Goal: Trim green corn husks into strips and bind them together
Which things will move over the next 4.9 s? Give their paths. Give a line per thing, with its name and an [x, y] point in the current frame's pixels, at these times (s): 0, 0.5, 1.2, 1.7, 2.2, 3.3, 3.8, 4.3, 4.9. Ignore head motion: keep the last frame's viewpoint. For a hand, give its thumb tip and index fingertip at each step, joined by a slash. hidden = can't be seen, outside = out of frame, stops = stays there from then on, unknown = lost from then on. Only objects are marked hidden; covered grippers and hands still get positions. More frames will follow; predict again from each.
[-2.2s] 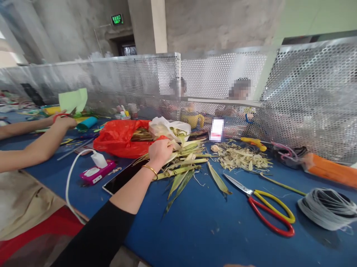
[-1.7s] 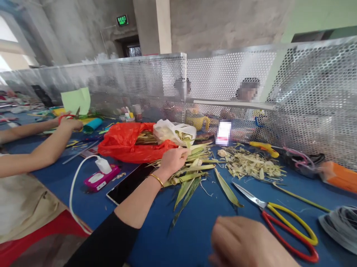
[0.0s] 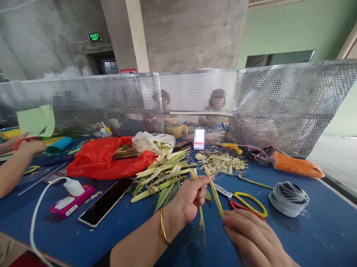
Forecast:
bundle of green corn husk strips: [197, 193] [205, 201] [202, 199] [203, 198] [204, 200] [203, 196] [205, 196] [207, 198] [204, 194]
single long green corn husk: [215, 193] [220, 213] [207, 215] [213, 213] [206, 213] [206, 214] [212, 219] [213, 219] [206, 218]
left hand: [213, 176]/[209, 182] [231, 199]/[221, 203] [223, 195]/[216, 202] [226, 196]/[217, 202] [226, 196]/[215, 201] [222, 189]/[219, 203] [227, 198]/[217, 203] [225, 194]/[220, 210] [216, 190]/[215, 203]
right hand: [240, 246]/[223, 235] [215, 187]/[226, 196] [221, 187]/[220, 184] [224, 182]/[224, 192] [219, 189]/[221, 197] [222, 193]/[219, 195] [223, 183]/[226, 195] [217, 188]/[221, 198] [218, 189]/[220, 196]

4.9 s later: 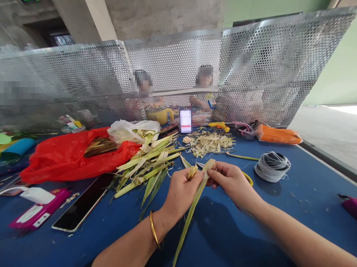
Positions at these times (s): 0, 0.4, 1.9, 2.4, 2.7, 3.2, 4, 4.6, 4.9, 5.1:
bundle of green corn husk strips: [191, 178] [184, 172] [180, 176] [180, 176] [178, 174] [169, 170] [170, 162] [173, 164] stops
single long green corn husk: [194, 202] [188, 196] [209, 193] [210, 195] [197, 189] [187, 183] [175, 177] [176, 180] stops
left hand: [204, 172]/[203, 185] [197, 168]/[197, 178] [199, 165]/[193, 171] [200, 164]/[194, 171] [197, 161]/[196, 170] [184, 154]/[185, 157] [187, 156]/[185, 167] [190, 159]/[188, 170] stops
right hand: [206, 170]/[208, 177] [205, 177]/[204, 173] [196, 182]/[202, 192] [197, 178]/[205, 188] [209, 187]/[211, 193] [232, 181]/[218, 169] [214, 184]/[210, 166] [212, 181]/[208, 167] [212, 181]/[208, 172] [211, 181]/[208, 172]

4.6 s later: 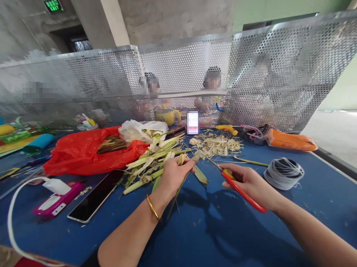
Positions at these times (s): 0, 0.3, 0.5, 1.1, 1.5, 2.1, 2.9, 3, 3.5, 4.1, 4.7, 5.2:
red and yellow scissors: [231, 179] [231, 179] [231, 180] [230, 182] [230, 195] stops
bundle of green corn husk strips: [181, 165] [181, 165] [181, 165] [180, 168] [188, 176] [196, 186] [202, 196] [203, 196] [203, 196] [201, 197] [200, 188] [194, 171]
single long green corn husk: [183, 180] [183, 181] [183, 181] [186, 185] [194, 189] [197, 204] [201, 212] [202, 212] [201, 213] hidden hidden hidden
left hand: [198, 160]/[195, 171] [198, 160]/[196, 170] [198, 160]/[195, 171] [199, 160]/[201, 165] [209, 168]/[207, 180] [223, 187]/[218, 185] [219, 182]/[213, 198] [218, 180]/[211, 197] [219, 181]/[209, 199] [223, 182]/[217, 195] [198, 160]/[202, 173] [190, 155]/[192, 165]
right hand: [220, 184]/[215, 170] [220, 184]/[215, 175] [219, 184]/[215, 175] [231, 182]/[230, 175] [213, 164]/[209, 161] [204, 169]/[208, 167] [205, 172]/[206, 176] [205, 172]/[204, 171] [205, 175]/[201, 170] [206, 170]/[211, 174] [208, 158]/[206, 162] [194, 176]/[198, 189]

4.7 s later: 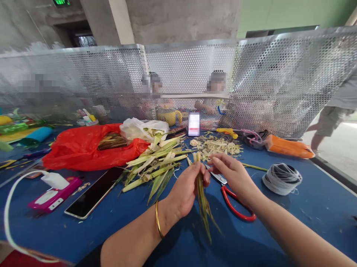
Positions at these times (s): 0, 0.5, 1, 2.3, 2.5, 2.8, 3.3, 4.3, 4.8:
bundle of green corn husk strips: [201, 189] [195, 173] [194, 173] [189, 165] [203, 175] [202, 182] [191, 178] [188, 189] [192, 195]
left hand: [200, 161]/[204, 175] [192, 156]/[194, 166] [183, 152]/[183, 156] [171, 146]/[178, 144] [205, 172]/[209, 172] [204, 178]/[201, 188] [201, 172]/[202, 184] [203, 170]/[202, 179] [203, 175]/[205, 180]
right hand: [210, 160]/[207, 164] [195, 177]/[198, 190] [197, 181]/[202, 195] [208, 175]/[212, 181] [208, 179]/[207, 182] [205, 180]/[209, 187] [222, 169]/[219, 164] [244, 173]/[244, 174] [244, 168]/[241, 169]

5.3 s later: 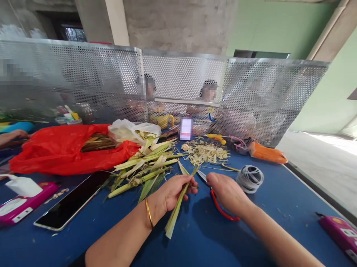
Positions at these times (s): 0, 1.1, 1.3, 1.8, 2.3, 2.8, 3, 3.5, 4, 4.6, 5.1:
red and yellow scissors: [218, 197] [218, 197] [218, 197] [229, 206] [254, 233] [244, 213] [255, 227] [244, 208] [241, 210] [253, 206] [253, 206]
bundle of green corn husk strips: [181, 197] [180, 199] [180, 200] [179, 198] [179, 198] [179, 199] [178, 199] [179, 199] [176, 194] [193, 199] [186, 200]
spool of grey twine: [250, 179] [253, 177] [257, 180] stops
left hand: [195, 177]/[196, 183] [195, 180]/[193, 183] [196, 180]/[194, 184] [193, 177]/[192, 182] [193, 176]/[192, 181] [194, 177]/[193, 182] [193, 176]/[192, 181] [196, 177]/[193, 182] [196, 172]/[196, 180] [211, 184]/[212, 192] [202, 180]/[204, 187]
right hand: [214, 184]/[209, 187] [252, 171]/[252, 167] [255, 173]/[253, 165] [239, 216]/[227, 195] [251, 210]/[241, 218] [238, 199]/[235, 208] [252, 215]/[244, 219] [235, 194]/[235, 206] [244, 211]/[242, 207] [207, 178]/[211, 186] [199, 189]/[197, 189]

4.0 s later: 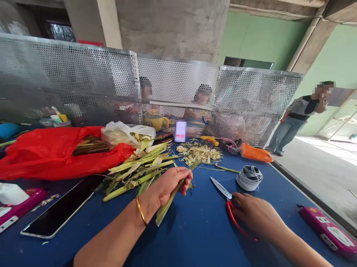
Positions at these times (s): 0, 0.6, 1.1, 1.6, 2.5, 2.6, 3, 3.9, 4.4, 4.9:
red and yellow scissors: [233, 205] [243, 197] stops
bundle of green corn husk strips: [174, 193] [190, 197] [184, 198] [181, 197] [191, 189] [189, 183] [178, 190] [182, 176] [192, 189] [183, 195]
left hand: [192, 172]/[192, 179] [207, 181]/[207, 189] [198, 178]/[199, 185] [198, 178]/[199, 184] [203, 188]/[204, 197] [199, 180]/[201, 187] [193, 182]/[192, 189] [190, 171]/[193, 177] [201, 187]/[202, 194] [196, 199]/[196, 206]
right hand: [236, 206]/[234, 203] [202, 176]/[206, 183] [195, 187]/[193, 187] [205, 175]/[206, 182] [205, 176]/[208, 183] [202, 179]/[205, 186] [199, 193]/[196, 202] [204, 177]/[204, 184] [206, 174]/[208, 180] [200, 187]/[205, 195]

